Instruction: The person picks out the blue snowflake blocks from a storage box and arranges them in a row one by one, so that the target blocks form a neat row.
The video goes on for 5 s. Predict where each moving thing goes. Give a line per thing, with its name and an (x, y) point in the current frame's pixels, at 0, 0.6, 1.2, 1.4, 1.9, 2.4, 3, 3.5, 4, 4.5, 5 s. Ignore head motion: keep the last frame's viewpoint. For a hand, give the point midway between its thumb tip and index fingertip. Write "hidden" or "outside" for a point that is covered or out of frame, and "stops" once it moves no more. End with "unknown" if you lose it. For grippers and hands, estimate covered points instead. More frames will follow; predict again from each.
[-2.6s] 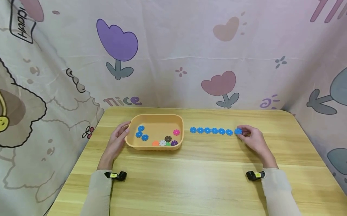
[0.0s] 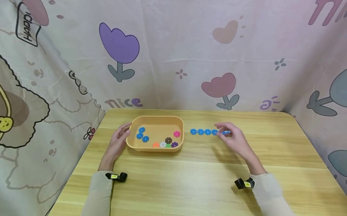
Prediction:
blue snowflake block: (145, 139) (145, 139) (145, 139) (145, 139) (145, 139) (145, 139) (146, 140) (149, 135) (154, 131) (162, 130) (171, 131)
right hand: (213, 130) (189, 130) (164, 131) (158, 131) (146, 132) (142, 137) (142, 141) (144, 134) (149, 130) (156, 132) (166, 133)

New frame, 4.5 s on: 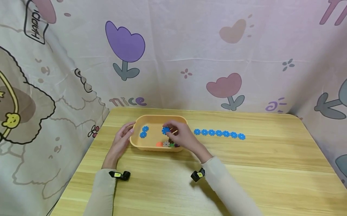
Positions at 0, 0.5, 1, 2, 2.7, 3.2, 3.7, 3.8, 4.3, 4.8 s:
blue snowflake block: (166, 130) (175, 131) (189, 133) (222, 128) (240, 128) (250, 133) (250, 137) stops
right hand: (160, 131) (170, 132) (185, 134) (219, 130) (237, 128) (247, 133) (249, 138) stops

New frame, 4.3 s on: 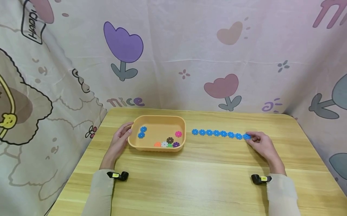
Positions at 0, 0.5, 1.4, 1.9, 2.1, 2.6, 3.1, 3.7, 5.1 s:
right hand: (245, 137) (247, 136) (229, 128) (212, 131) (206, 133) (188, 136) (170, 133) (151, 129) (139, 132)

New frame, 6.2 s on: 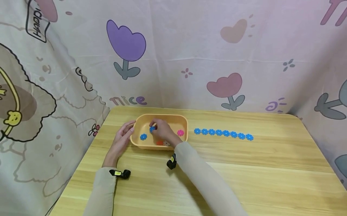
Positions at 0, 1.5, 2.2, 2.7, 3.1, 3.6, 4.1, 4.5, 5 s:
blue snowflake block: (152, 129) (168, 129) (183, 133) (196, 134) (205, 136) (218, 132) (233, 127) (244, 128) (256, 134)
right hand: (147, 130) (163, 130) (180, 134) (193, 136) (203, 138) (216, 134) (232, 129) (244, 129) (256, 134)

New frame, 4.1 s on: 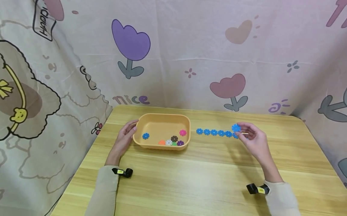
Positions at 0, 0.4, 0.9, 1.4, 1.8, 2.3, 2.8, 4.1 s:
blue snowflake block: (236, 128) (247, 129) (259, 135) (262, 139) stops
right hand: (235, 130) (247, 130) (259, 136) (261, 140) (260, 140) (261, 140) (262, 133) (217, 125)

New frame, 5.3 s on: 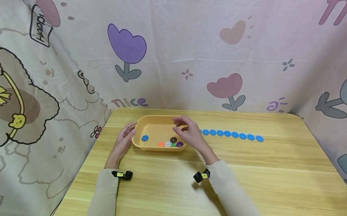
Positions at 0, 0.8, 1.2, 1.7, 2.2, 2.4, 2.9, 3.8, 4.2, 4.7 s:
blue snowflake block: (145, 138) (145, 138) (145, 138) (145, 138) (146, 137) (147, 136) (150, 130) (157, 128) (162, 126) (171, 128)
right hand: (169, 125) (148, 128) (143, 131) (140, 139) (142, 138) (143, 137) (145, 131) (152, 129) (157, 127) (166, 130)

